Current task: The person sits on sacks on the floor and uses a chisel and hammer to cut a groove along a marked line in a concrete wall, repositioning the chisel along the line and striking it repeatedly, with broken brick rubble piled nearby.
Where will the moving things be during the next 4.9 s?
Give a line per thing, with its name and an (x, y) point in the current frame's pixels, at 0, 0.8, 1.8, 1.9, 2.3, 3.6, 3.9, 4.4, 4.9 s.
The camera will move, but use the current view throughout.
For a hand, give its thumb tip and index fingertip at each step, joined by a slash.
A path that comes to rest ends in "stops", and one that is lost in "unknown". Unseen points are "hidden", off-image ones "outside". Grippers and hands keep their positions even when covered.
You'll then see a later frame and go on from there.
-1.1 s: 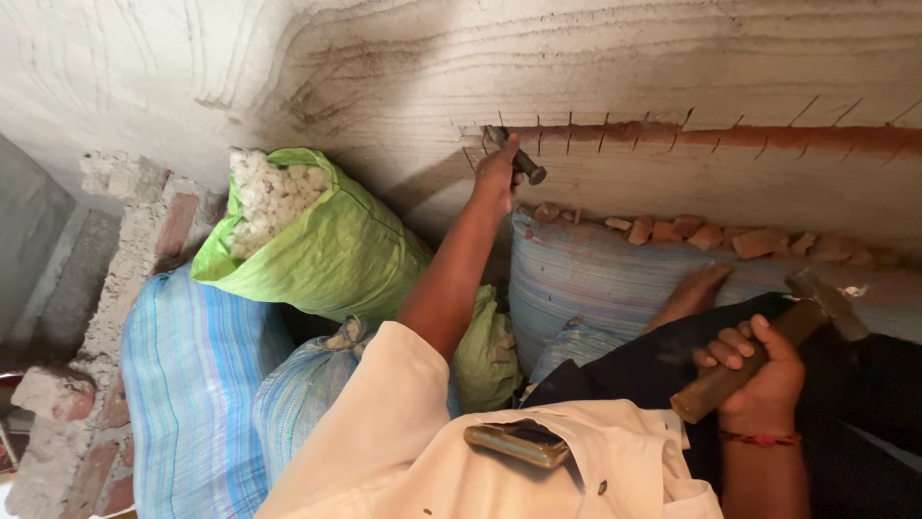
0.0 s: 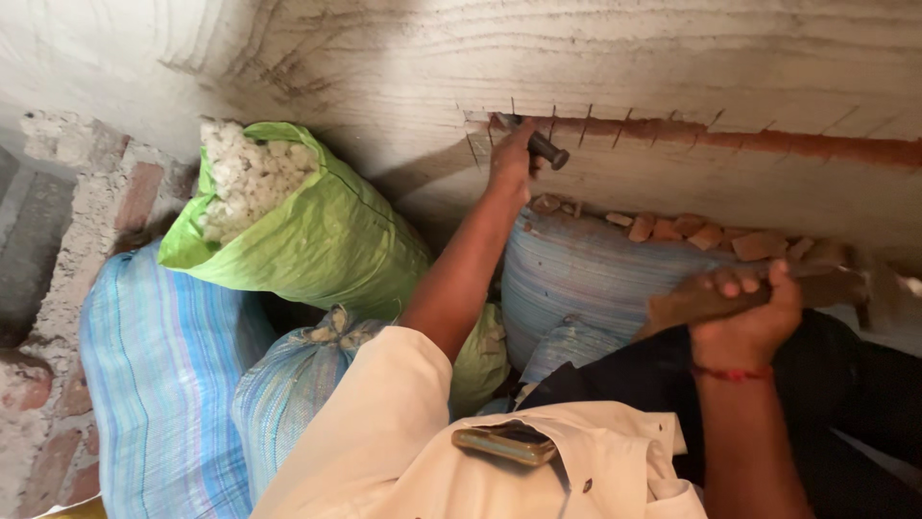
wooden-handled hammer: (800, 293) (584, 214) (596, 204) (677, 216) (668, 251) (571, 229) (573, 226) (579, 248) (757, 276)
right hand: (778, 266)/(762, 279) (559, 213)/(560, 219) (565, 204)/(561, 209) (633, 218)/(634, 226) (637, 240)/(638, 249) (547, 247)/(561, 250) (549, 247)/(565, 252) (555, 265)/(566, 274) (725, 256)/(708, 272)

